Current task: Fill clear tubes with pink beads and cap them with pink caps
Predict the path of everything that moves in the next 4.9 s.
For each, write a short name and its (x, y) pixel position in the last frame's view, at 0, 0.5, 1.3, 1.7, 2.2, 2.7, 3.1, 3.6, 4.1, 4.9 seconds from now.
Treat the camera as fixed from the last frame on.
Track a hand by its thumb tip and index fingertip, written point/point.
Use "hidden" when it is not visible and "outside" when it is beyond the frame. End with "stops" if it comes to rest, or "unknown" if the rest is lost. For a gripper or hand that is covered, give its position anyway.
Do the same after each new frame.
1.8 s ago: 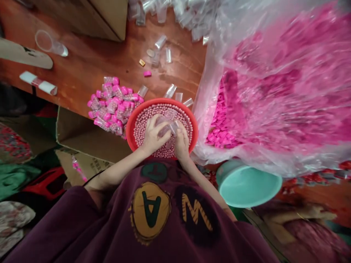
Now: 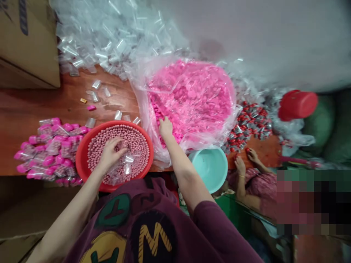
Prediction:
clear plastic tube: (121, 145) (127, 144) (122, 143) (121, 145) (123, 148) (123, 154) (123, 156) (125, 155) (129, 153) hidden
pink cap: hidden (155, 133) (126, 138) (125, 143) (125, 144) (126, 149) (125, 151) (126, 149) (129, 148) hidden
left hand: (126, 147)/(124, 141) (132, 143)/(134, 137) (125, 146)/(127, 142) (126, 145)/(128, 141) (128, 146)/(130, 144) (126, 151)/(129, 151) (126, 153)/(130, 153) (128, 147)/(129, 151) (131, 149)/(131, 152) unknown
right hand: (160, 124)/(158, 121) (145, 134)/(146, 130) (127, 143)/(125, 135) (124, 148)/(123, 138) (126, 148)/(125, 141) (128, 152)/(124, 147) (128, 154)/(124, 148) (129, 152)/(128, 141) (127, 160)/(128, 144) (121, 148)/(120, 144)

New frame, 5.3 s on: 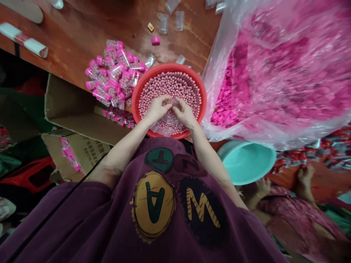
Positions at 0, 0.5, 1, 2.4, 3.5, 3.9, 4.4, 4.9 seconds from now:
clear plastic tube: (171, 103) (169, 97) (177, 103) (187, 109) (183, 111) (182, 113) (179, 117) (112, 115)
pink cap: hidden hidden hidden hidden (187, 107) (186, 108) (181, 112) (115, 110)
left hand: (169, 105)/(172, 100) (167, 101)/(171, 101) (177, 108)/(180, 102) (190, 101)/(195, 104) (192, 107)/(188, 107) (187, 112)/(185, 109) (186, 112)/(182, 114) (122, 109)/(117, 106)
right hand: (172, 107)/(171, 98) (178, 107)/(179, 103) (214, 117)/(211, 112) (224, 101)/(224, 93) (190, 114)/(181, 104) (185, 113)/(185, 104) (173, 122)/(177, 106) (156, 116)/(153, 105)

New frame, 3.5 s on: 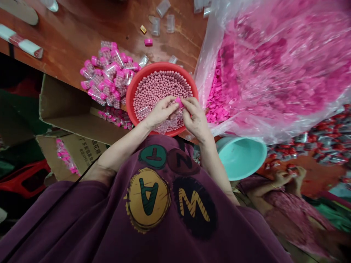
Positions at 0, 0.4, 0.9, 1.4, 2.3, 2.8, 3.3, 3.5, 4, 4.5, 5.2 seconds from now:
clear plastic tube: (175, 107) (175, 108) (172, 113) (106, 112) hidden hidden hidden hidden hidden hidden hidden
pink cap: (179, 102) (178, 104) (174, 108) (110, 108) hidden hidden hidden hidden hidden hidden hidden
clear plastic tube: hidden hidden hidden (151, 110) (163, 106) (164, 101) (172, 98) (170, 97) (172, 102) stops
pink cap: hidden hidden hidden hidden hidden hidden (181, 97) (179, 97) (183, 93) (179, 91) (174, 93)
left hand: (183, 102)/(180, 102) (179, 107)/(178, 105) (178, 108)/(175, 110) (117, 107)/(112, 104) (159, 108)/(161, 109) (168, 105)/(169, 98) (177, 101)/(177, 97) (176, 100)/(177, 96) (175, 98)/(180, 98) (175, 97)/(177, 97) (175, 99)/(178, 99)
right hand: (182, 109)/(173, 99) (177, 108)/(177, 100) (167, 118)/(170, 103) (151, 114)/(148, 103) (212, 102)/(210, 99) unknown

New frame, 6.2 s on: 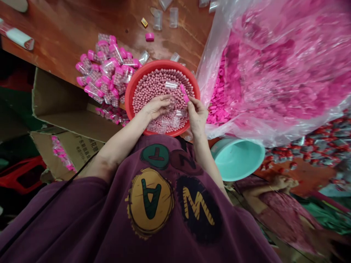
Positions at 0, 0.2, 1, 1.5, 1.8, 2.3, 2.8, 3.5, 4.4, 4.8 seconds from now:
clear plastic tube: (169, 102) (169, 105) (162, 99) (170, 99) (171, 101) (175, 104) (176, 105) (173, 111) (135, 110) hidden
pink cap: (184, 94) (179, 94) (173, 115) (179, 113) (181, 94) (179, 94) (179, 96) (179, 105) (138, 104) hidden
left hand: (173, 103)/(174, 97) (173, 106)/(174, 99) (163, 103)/(164, 97) (173, 102)/(173, 96) (175, 106)/(176, 98) (182, 103)/(181, 102) (181, 101)/(181, 100) (179, 106)/(177, 108) (142, 110)/(139, 102) (152, 99)/(151, 95)
right hand: (188, 101)/(186, 98) (184, 101)/(181, 96) (182, 113)/(177, 113) (186, 113)/(183, 112) (189, 100)/(186, 96) (185, 100)/(182, 98) (183, 104)/(179, 101) (183, 101)/(180, 94) (162, 111)/(165, 97) (165, 90)/(166, 86)

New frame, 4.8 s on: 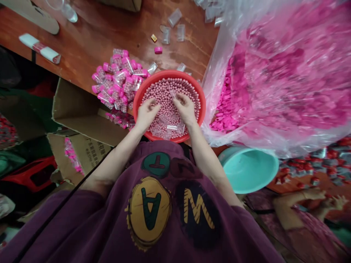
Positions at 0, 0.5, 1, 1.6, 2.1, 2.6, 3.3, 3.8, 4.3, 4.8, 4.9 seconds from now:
clear plastic tube: (174, 96) (163, 96) (178, 107) (177, 114) (176, 108) (176, 111) (174, 115) (171, 115) (177, 115) stops
pink cap: hidden hidden hidden hidden (192, 105) (189, 108) (181, 111) (185, 110) (180, 110) (180, 113) (181, 113)
left hand: (157, 105)/(157, 102) (167, 103)/(172, 99) (180, 113)/(184, 102) (179, 105)/(185, 108) (182, 113)/(182, 107) (183, 116)/(181, 110) (178, 113)/(182, 115) (174, 113)/(177, 114) (182, 111)/(181, 114) (185, 114)/(183, 117) (184, 113)/(182, 115)
right hand: (170, 97)/(171, 94) (214, 116)/(210, 113) (216, 120)/(218, 117) (218, 112)/(220, 109) (195, 102)/(195, 94) (195, 104)/(192, 97) (183, 113)/(178, 110) (184, 114)/(178, 109) (183, 112)/(178, 110) (183, 117)/(176, 114) (185, 118)/(179, 110)

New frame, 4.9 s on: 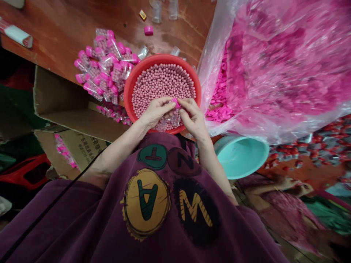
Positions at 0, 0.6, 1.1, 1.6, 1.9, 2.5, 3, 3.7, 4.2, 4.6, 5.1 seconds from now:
clear plastic tube: (173, 107) (172, 108) (130, 89) hidden hidden hidden hidden hidden hidden hidden hidden
pink cap: (176, 103) (174, 102) (134, 83) hidden hidden hidden hidden hidden hidden hidden hidden
clear plastic tube: hidden hidden hidden (166, 102) (165, 102) (172, 94) (181, 98) (185, 96) (188, 93) (184, 94) (176, 94)
pink cap: hidden hidden hidden hidden hidden hidden hidden (203, 96) (198, 89) (192, 90) (189, 94)
left hand: (179, 103)/(178, 105) (179, 104)/(174, 108) (136, 84)/(137, 86) (167, 103)/(166, 107) (164, 102)/(166, 97) (172, 101)/(174, 101) (186, 103)/(186, 98) (191, 92)/(194, 92) (192, 90)/(196, 91) (187, 89)/(189, 91) (176, 86)/(181, 90)
right hand: (180, 108)/(175, 100) (165, 113)/(171, 99) (179, 106)/(182, 96) (166, 106)/(166, 103) (170, 102)/(167, 104) (217, 105)/(213, 101) (210, 104)/(208, 102) (209, 93)/(201, 89) (200, 93)/(197, 85) (197, 91)/(192, 83) (190, 95)/(185, 91)

